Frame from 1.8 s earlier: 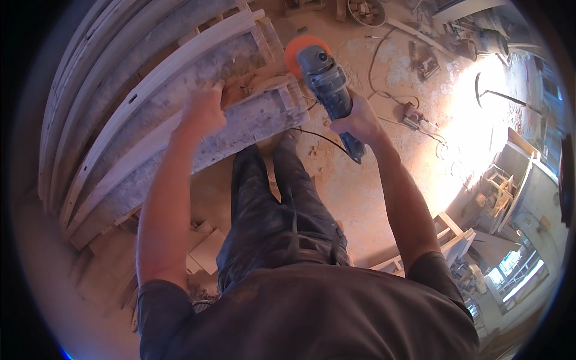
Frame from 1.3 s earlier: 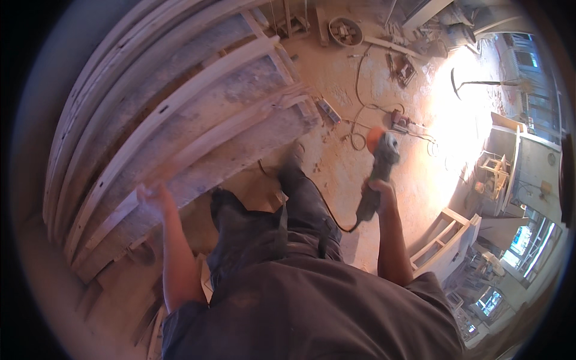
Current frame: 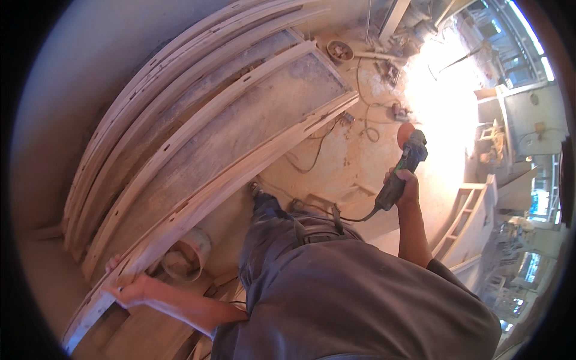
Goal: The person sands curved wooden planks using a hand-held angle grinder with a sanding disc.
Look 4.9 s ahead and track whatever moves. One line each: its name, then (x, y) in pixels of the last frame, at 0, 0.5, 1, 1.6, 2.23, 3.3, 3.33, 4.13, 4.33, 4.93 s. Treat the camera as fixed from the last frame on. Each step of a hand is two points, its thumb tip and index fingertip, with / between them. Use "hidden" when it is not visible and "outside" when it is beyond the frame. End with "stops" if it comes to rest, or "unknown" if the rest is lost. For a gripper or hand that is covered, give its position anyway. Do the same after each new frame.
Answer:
angle grinder with orange sanding disc: (405, 164) (379, 197) (389, 203) (391, 211) (393, 153) (381, 83) (381, 82) (373, 82) (373, 81) (380, 81)
curved wooden plank with slots: (184, 214) (125, 290) (169, 102) (218, 165) (226, 160) (232, 180) (232, 181) (226, 175) (225, 176) (217, 167)
right hand: (400, 175)/(394, 170) (371, 212)/(371, 203) (380, 216)/(380, 207) (377, 225)/(379, 219) (385, 167)/(386, 163) (381, 92)/(380, 92) (380, 91)/(380, 91) (376, 92)/(373, 89) (379, 91)/(375, 88) (384, 91)/(381, 89)

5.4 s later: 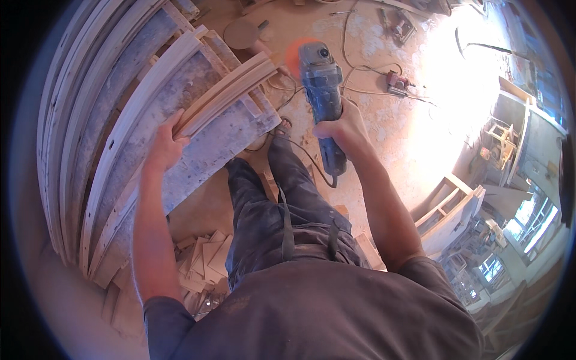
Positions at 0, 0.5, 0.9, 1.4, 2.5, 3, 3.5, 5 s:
angle grinder with orange sanding disc: (324, 97) (327, 104) (328, 90) (320, 76) (150, 195) (158, 196) (278, 96) (298, 78)
left hand: (186, 139)/(181, 111) (184, 135)/(180, 108) (184, 138)/(175, 108) (181, 138)/(174, 104) (150, 196)/(156, 190) (161, 191)/(167, 189) (298, 96)/(293, 99) (319, 80)/(311, 84)
right hand: (315, 127)/(320, 112) (318, 136)/(321, 120) (320, 122)/(322, 105) (320, 106)/(320, 86) (178, 219)/(176, 206) (180, 223)/(177, 201) (292, 149)/(288, 139) (310, 126)/(300, 119)

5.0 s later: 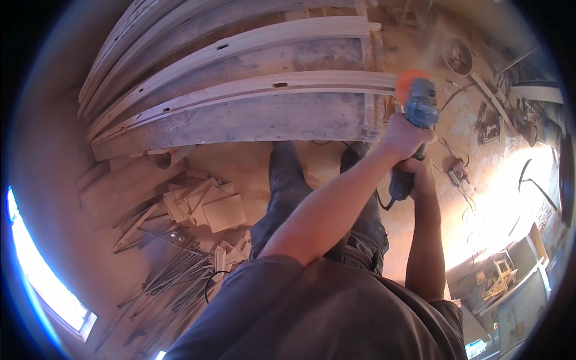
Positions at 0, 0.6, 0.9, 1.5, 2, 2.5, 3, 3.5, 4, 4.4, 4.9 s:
angle grinder with orange sanding disc: (416, 121) (177, 130) (180, 131) (318, 116) (405, 124) (381, 119) (187, 126) (195, 130) (205, 130) (245, 122) (126, 146)
left hand: (430, 135)/(420, 133) (183, 124)/(190, 123) (184, 125)/(191, 123) (336, 124)/(335, 125) (421, 141)/(412, 138) (400, 130)/(389, 126) (187, 124)/(195, 122) (194, 134)/(199, 129) (212, 136)/(216, 132) (247, 131)/(251, 130) (123, 143)/(129, 140)
right hand: (401, 163)/(395, 151) (179, 159)/(185, 138) (181, 158)/(192, 138) (314, 164)/(321, 143) (386, 171)/(386, 159) (365, 155)/(362, 145) (189, 157)/(197, 140) (197, 167)/(202, 156) (204, 167)/(212, 156) (236, 156)/(240, 149) (129, 165)/(139, 152)

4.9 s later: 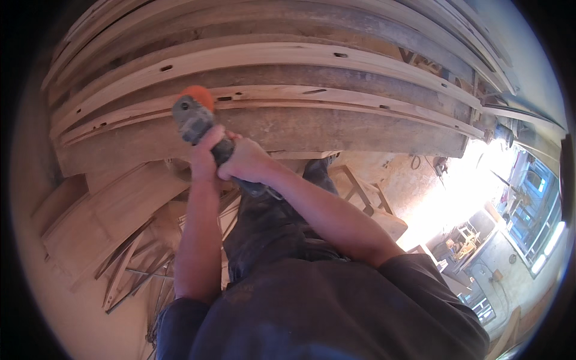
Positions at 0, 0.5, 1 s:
angle grinder with orange sanding disc: (209, 137) (294, 134) (328, 137)
left hand: (219, 130)/(224, 126) (312, 143)/(302, 137) (347, 145)/(337, 139)
right hand: (225, 176)/(228, 152) (287, 185)/(286, 174) (331, 182)/(328, 161)

